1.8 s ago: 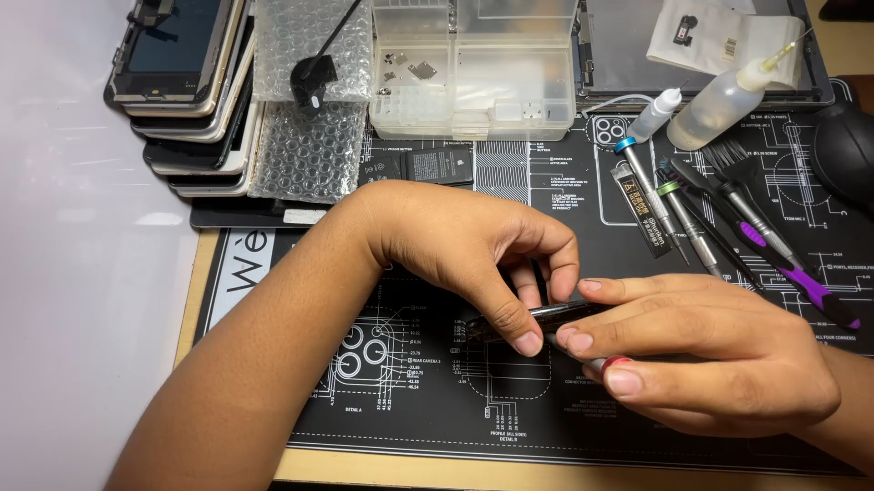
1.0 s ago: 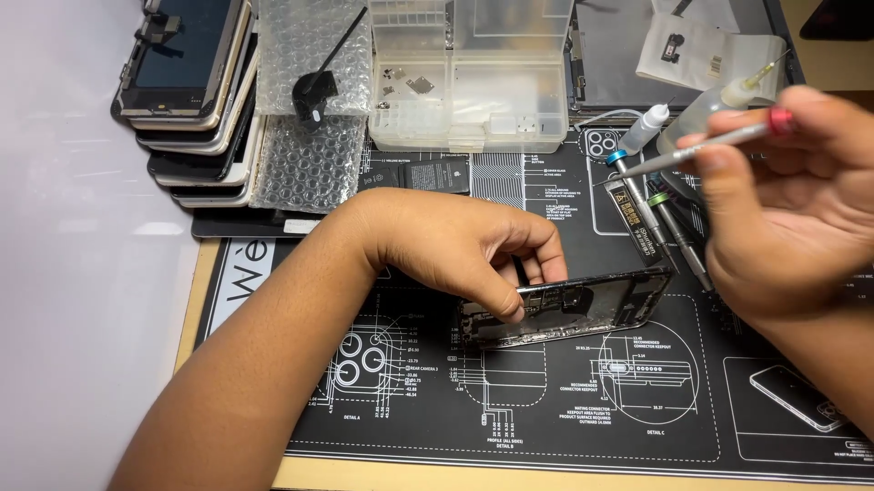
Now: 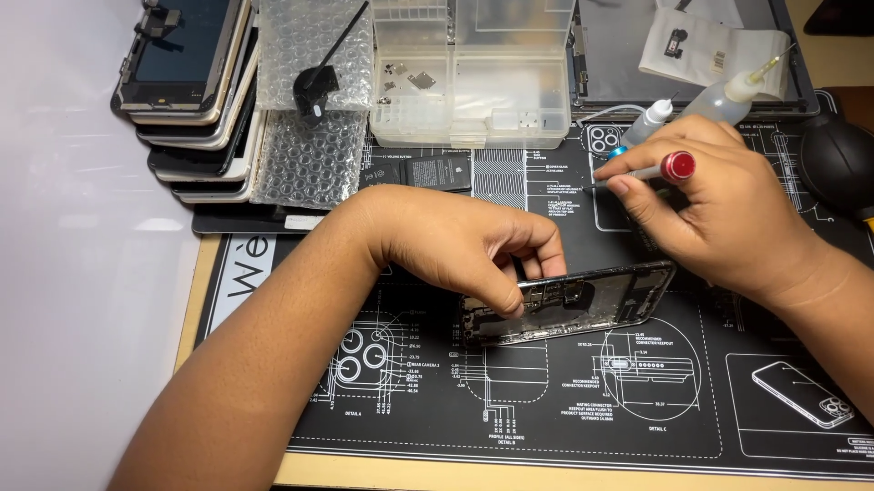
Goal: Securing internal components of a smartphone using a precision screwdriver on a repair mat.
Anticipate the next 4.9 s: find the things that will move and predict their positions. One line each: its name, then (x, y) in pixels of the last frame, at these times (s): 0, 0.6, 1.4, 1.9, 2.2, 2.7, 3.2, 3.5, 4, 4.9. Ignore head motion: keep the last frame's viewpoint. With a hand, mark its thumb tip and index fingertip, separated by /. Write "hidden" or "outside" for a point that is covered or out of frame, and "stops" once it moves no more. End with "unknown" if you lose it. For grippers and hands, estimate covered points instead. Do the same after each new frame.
silver precision screwdriver with red cap: (639, 175) (650, 180) (662, 361) (611, 413) (615, 409) (618, 410) (652, 368) (636, 353) (636, 350) (636, 403)
left hand: (514, 311)/(553, 295) (515, 309)/(550, 296) (509, 316)/(539, 307) (509, 319)/(530, 303) (508, 317)/(529, 301) (508, 317)/(535, 299) (511, 320)/(535, 297) (519, 318)/(535, 294) (517, 316)/(534, 293) (507, 320)/(543, 288)
right hand: (619, 182)/(607, 172) (617, 184)/(598, 190) (689, 444)/(674, 385) (596, 417)/(578, 388) (596, 415)/(576, 379) (596, 413)/(582, 379) (586, 391)/(585, 371) (582, 355)/(557, 336) (590, 348)/(577, 329) (620, 426)/(597, 383)

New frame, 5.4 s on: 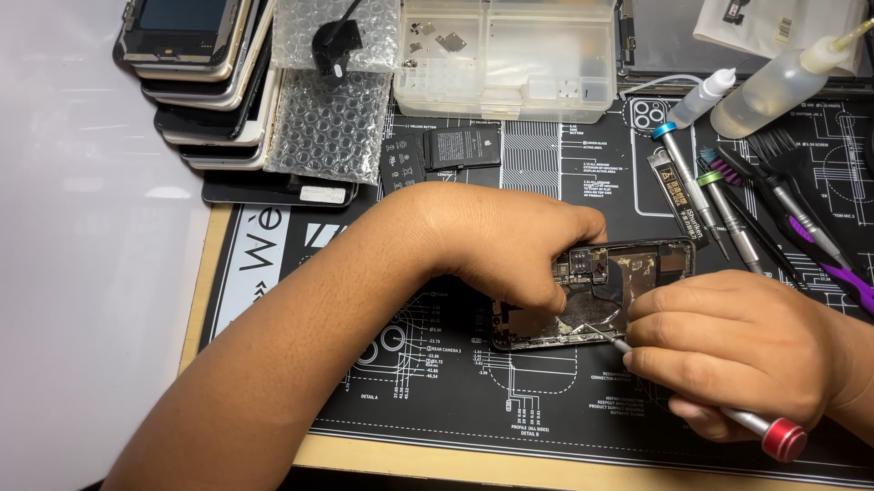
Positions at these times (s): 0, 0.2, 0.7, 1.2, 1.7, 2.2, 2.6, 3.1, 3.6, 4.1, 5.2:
silver precision screwdriver with red cap: (686, 386) (693, 374) (692, 394) (676, 389) (682, 395) (675, 371) (717, 374) (669, 342) (656, 336) (755, 177) (681, 212)
left hand: (547, 305)/(582, 274) (548, 302)/(582, 273) (548, 303)/(582, 275) (548, 306)/(582, 274) (552, 303)/(584, 274) (548, 304)/(583, 273) (544, 305)/(579, 276) (545, 310)/(575, 276) (542, 311)/(574, 277) (534, 315)/(579, 281) (559, 310)/(604, 279)
right hand: (679, 405)/(632, 359) (689, 396)/(643, 344) (694, 424)/(629, 375) (675, 415)/(621, 374) (675, 420)/(625, 377) (675, 396)/(629, 352) (700, 401)/(661, 337) (624, 334)/(600, 298) (624, 332)/(593, 312) (690, 183)/(687, 183) (669, 206)/(638, 199)

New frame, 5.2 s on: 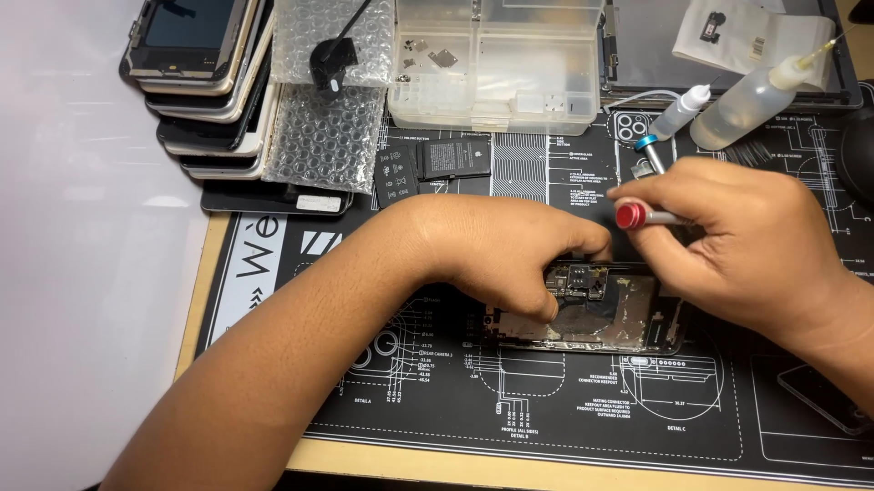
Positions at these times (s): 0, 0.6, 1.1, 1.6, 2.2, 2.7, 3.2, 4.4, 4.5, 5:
opened smartphone chassis: (586, 307) (668, 189) (660, 204) (651, 245) (603, 272) (562, 332) (564, 321) (515, 308) stops
silver precision screwdriver with red cap: (658, 217) (793, 185) (779, 233) (801, 276) outside outside (828, 222) (648, 223) (639, 228) (609, 246)
left hand: (544, 310)/(588, 282) (661, 158)/(652, 65) (620, 148)/(644, 152) (621, 196)/(670, 197) (596, 219)/(642, 218) (591, 277)/(595, 288) (594, 270)/(598, 264) (492, 246)/(491, 251) (496, 258)/(487, 261) (499, 247)/(504, 251)
right hand: (647, 212)/(618, 205) (741, 174)/(712, 206) (729, 220)/(719, 267) (744, 250)/(697, 282) (868, 258)/(777, 281) outside/(844, 265) (765, 209)/(738, 194) (649, 228)/(629, 198) (640, 237)/(619, 199) (622, 264)/(595, 222)

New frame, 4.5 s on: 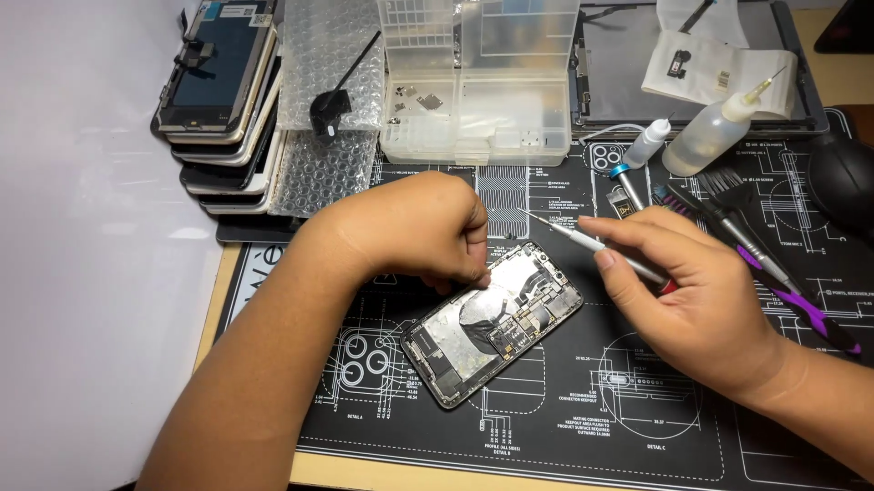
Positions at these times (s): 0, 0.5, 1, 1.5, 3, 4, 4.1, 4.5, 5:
silver precision screwdriver with red cap: (602, 250) (582, 267) (566, 267) (570, 259) (557, 261) (553, 257) (548, 256) hidden hidden
left hand: (475, 279)/(465, 281) (477, 269)/(481, 272) (486, 258)/(490, 245) (494, 258)/(488, 250) (487, 263)/(500, 237) stops
right hand: (604, 258)/(584, 223) (594, 283)/(569, 245) (589, 294)/(561, 250) (593, 286)/(565, 241) (574, 287)/(558, 248) (570, 284)/(555, 245) (567, 285)/(552, 246) (569, 288)/(549, 252) (567, 290)/(552, 255)

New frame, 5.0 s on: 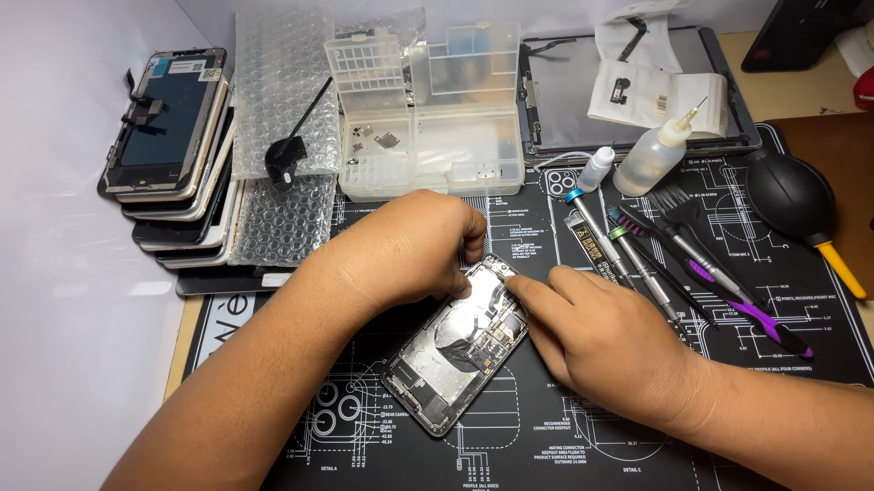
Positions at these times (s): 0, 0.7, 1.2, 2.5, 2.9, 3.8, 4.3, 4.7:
silver precision screwdriver with red cap: hidden hidden (517, 288) hidden hidden (558, 242) (549, 237) (548, 239)
left hand: (453, 294)/(466, 267) (449, 291)/(465, 266) (450, 289)/(464, 266) (455, 292)/(467, 267) (452, 291)/(464, 266) (450, 290)/(464, 267) (494, 225)/(491, 230) (492, 229)/(502, 227)
right hand: (531, 316)/(513, 283) (530, 315)/(512, 284) (531, 305)/(520, 272) (539, 328)/(520, 290) (539, 326)/(522, 286) (579, 268)/(561, 237) (570, 270)/(560, 238) (568, 277)/(560, 243)

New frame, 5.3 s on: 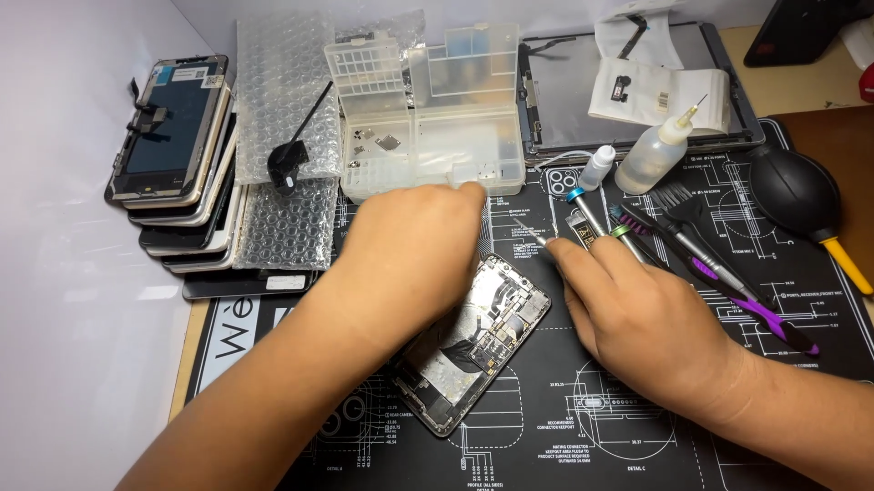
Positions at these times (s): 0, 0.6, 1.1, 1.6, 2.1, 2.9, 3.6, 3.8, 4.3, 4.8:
silver precision screwdriver with red cap: (545, 243) (510, 297) (507, 291) (502, 293) (507, 294) (502, 293) (502, 298) (505, 299) stops
left hand: (443, 237)/(458, 223) (442, 274)/(435, 291) (458, 263)/(447, 278) (445, 276)/(443, 288) (444, 295)/(445, 294) (451, 278)/(459, 275) (444, 276)/(461, 277) (443, 279)/(460, 279) (442, 281)/(462, 277) (436, 276)/(460, 278)
right hand: (572, 273)/(555, 247) (546, 338)/(521, 297) (550, 335)/(519, 290) (522, 325)/(510, 290) (521, 317)/(514, 279) (525, 322)/(513, 290) (524, 324)/(511, 295) (518, 321)/(516, 294) (526, 323)/(519, 298) (518, 323)/(523, 303)

